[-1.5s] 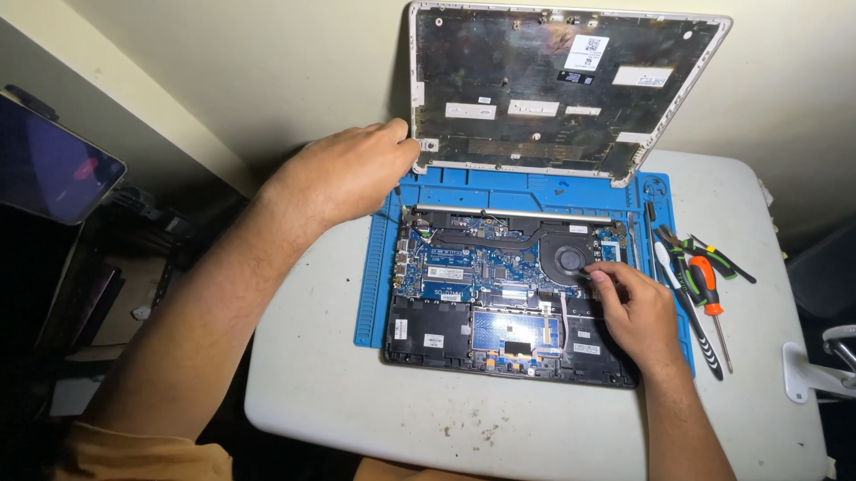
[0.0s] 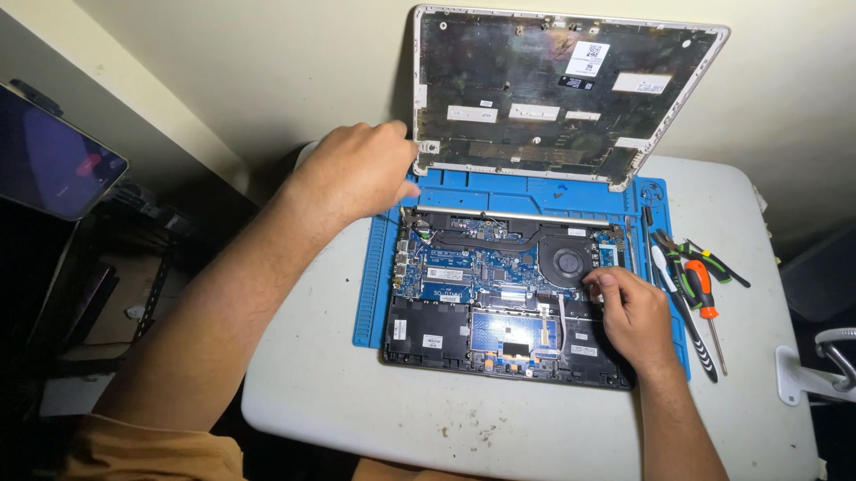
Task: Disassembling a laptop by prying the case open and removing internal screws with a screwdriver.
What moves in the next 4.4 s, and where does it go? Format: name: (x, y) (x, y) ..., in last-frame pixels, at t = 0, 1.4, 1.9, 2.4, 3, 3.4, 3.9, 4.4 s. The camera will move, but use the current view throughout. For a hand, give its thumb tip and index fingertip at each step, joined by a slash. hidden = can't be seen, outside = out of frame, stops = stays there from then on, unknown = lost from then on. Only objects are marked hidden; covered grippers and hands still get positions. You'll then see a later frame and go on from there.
precision screwdriver with blue cap: (401, 203) hidden hidden (398, 191) (421, 184) (474, 261) (466, 258) (457, 264)
left hand: (404, 184)/(399, 167) (397, 176)/(386, 173) (385, 178)/(383, 173) (395, 186)/(388, 169) (403, 150)/(358, 178) (459, 240)/(436, 268) (442, 238)/(430, 267) (442, 243)/(431, 270)
right hand: (607, 269)/(585, 280) (600, 271)/(586, 276) (603, 271)/(589, 272) (602, 272)/(589, 273) (599, 273)/(594, 269) (574, 286)/(572, 267) (644, 269)/(643, 261) (667, 292)/(663, 292)

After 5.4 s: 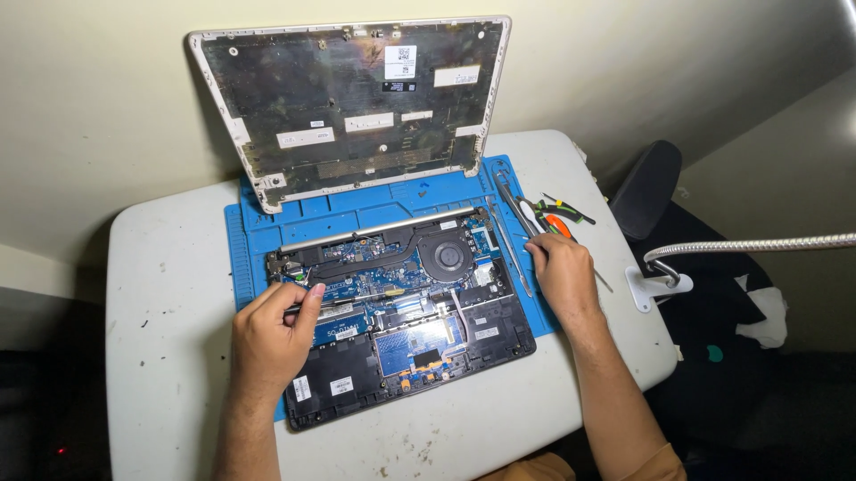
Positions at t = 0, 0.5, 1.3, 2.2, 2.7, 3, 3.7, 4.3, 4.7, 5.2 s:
precision screwdriver with blue cap: (340, 302) (340, 302) (339, 300) (193, 272) (194, 257) (205, 251) (252, 238) (246, 234) (226, 216) (234, 222)
black and white toothbrush: (535, 222) (539, 224) (557, 255) stops
left hand: (316, 287)/(313, 314) (319, 290)/(302, 320) (317, 290)/(301, 320) (171, 270)/(175, 266) (170, 250)/(176, 250) (186, 247)/(184, 244) (252, 222)/(241, 212) (243, 210)/(230, 205) (225, 205)/(223, 186) (234, 205)/(239, 193)
right hand: (529, 242)/(527, 242) (537, 246)/(536, 243) (537, 261)/(537, 255) (420, 306)/(412, 269) (422, 310)/(414, 276) stops

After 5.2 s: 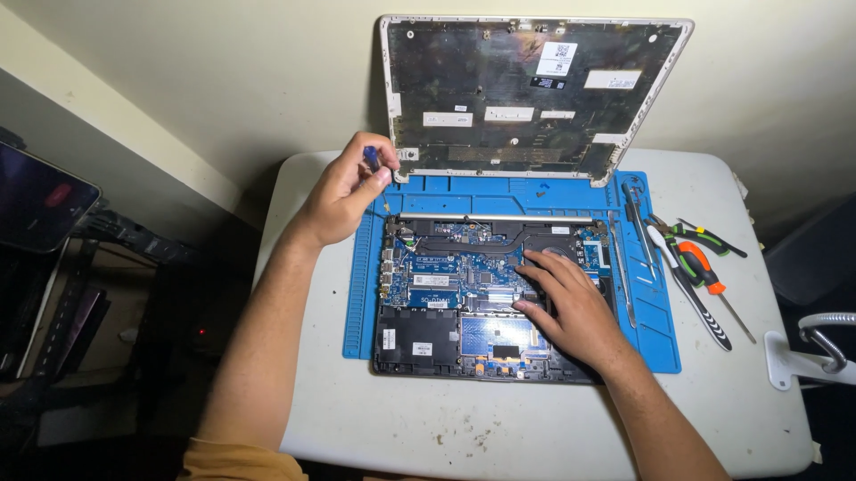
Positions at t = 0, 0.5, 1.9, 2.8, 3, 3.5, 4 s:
left hand: (382, 167)/(389, 158) (370, 162)/(381, 129) (386, 175)/(387, 133) (379, 171)/(384, 127) (393, 172)/(379, 127) stops

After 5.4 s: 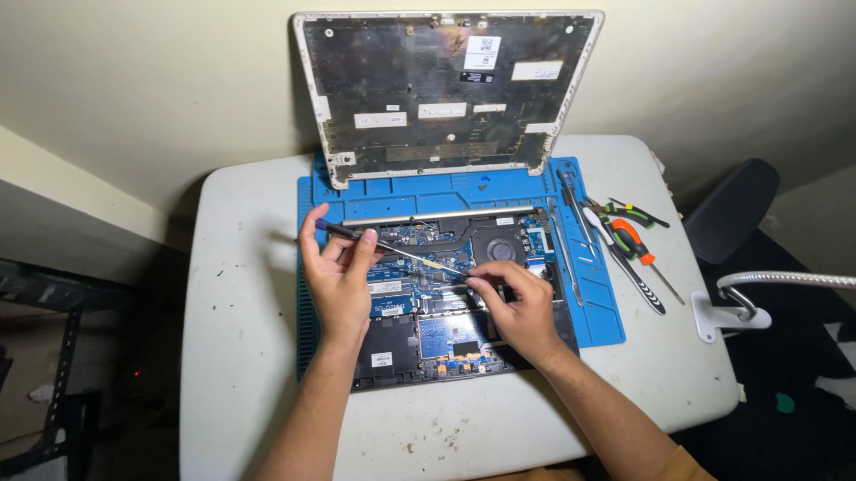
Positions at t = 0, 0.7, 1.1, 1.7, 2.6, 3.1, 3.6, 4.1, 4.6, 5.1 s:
precision screwdriver with blue cap: (385, 246) (360, 248) (356, 248) (398, 240) (567, 163) (566, 159) (582, 157) (578, 163) (577, 163) (582, 158)
left hand: (366, 234)/(319, 209) (346, 237)/(296, 214) (338, 236)/(288, 215) (388, 230)/(382, 232) (583, 153)/(574, 158) (581, 152)/(573, 156) (587, 157)/(604, 128) (581, 155)/(613, 118) (581, 157)/(615, 121) (601, 165)/(618, 116)
right hand: (467, 277)/(468, 270) (603, 272)/(596, 264) (600, 271)/(601, 257) (572, 239)/(575, 221) (558, 242)/(554, 214) (557, 240)/(551, 212) (554, 240)/(551, 213) stops

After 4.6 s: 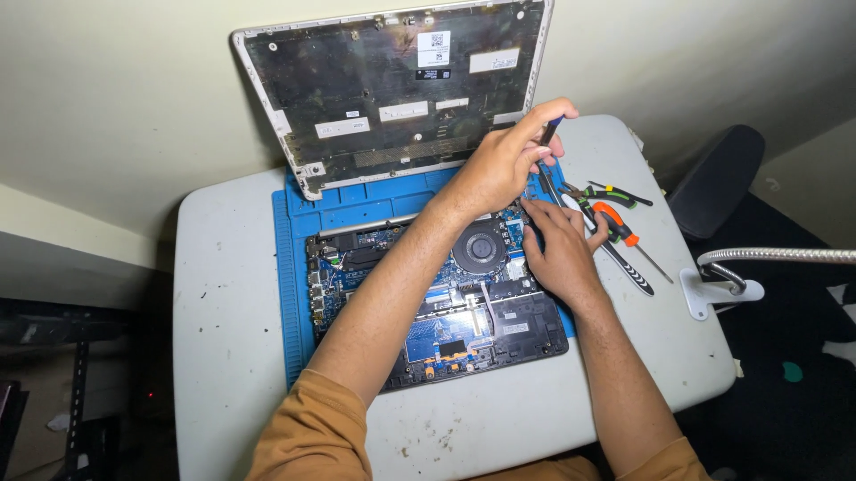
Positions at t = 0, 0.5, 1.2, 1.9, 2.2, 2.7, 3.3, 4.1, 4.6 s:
precision screwdriver with blue cap: (540, 152) (545, 146) (541, 148) (546, 135) hidden hidden hidden hidden hidden
left hand: (544, 146)/(571, 107) (565, 151)/(574, 101) (559, 146)/(573, 101) (550, 145)/(564, 100) (563, 149)/(576, 103) (563, 157)/(585, 112) (573, 157)/(583, 109) (552, 156)/(572, 105) (555, 156)/(577, 108)

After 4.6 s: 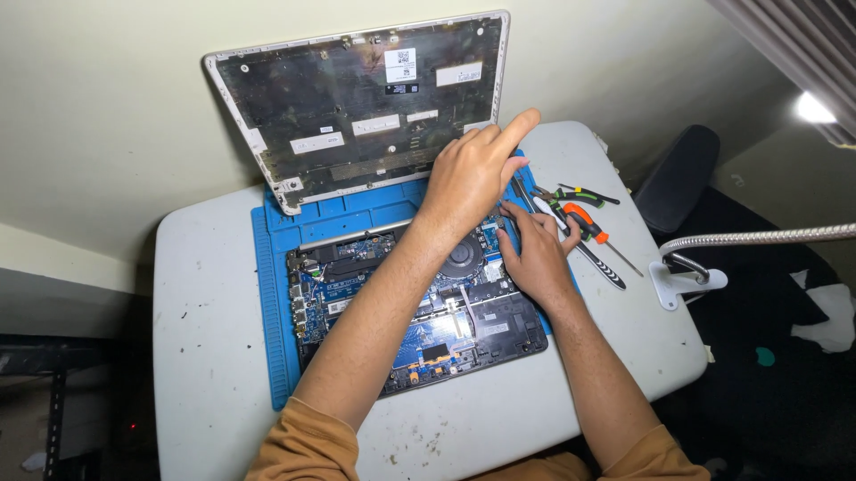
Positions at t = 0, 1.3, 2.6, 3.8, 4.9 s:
precision screwdriver with blue cap: hidden (352, 235) (201, 258) (211, 255) (392, 275)
left hand: (520, 159)/(536, 114) (346, 221)/(308, 199) (191, 259)/(143, 263) (184, 264)/(141, 272) (368, 269)/(335, 253)
right hand: (500, 232)/(507, 206) (496, 213)/(498, 209) (532, 245)/(537, 237) (550, 253)/(553, 247) (469, 281)/(478, 274)

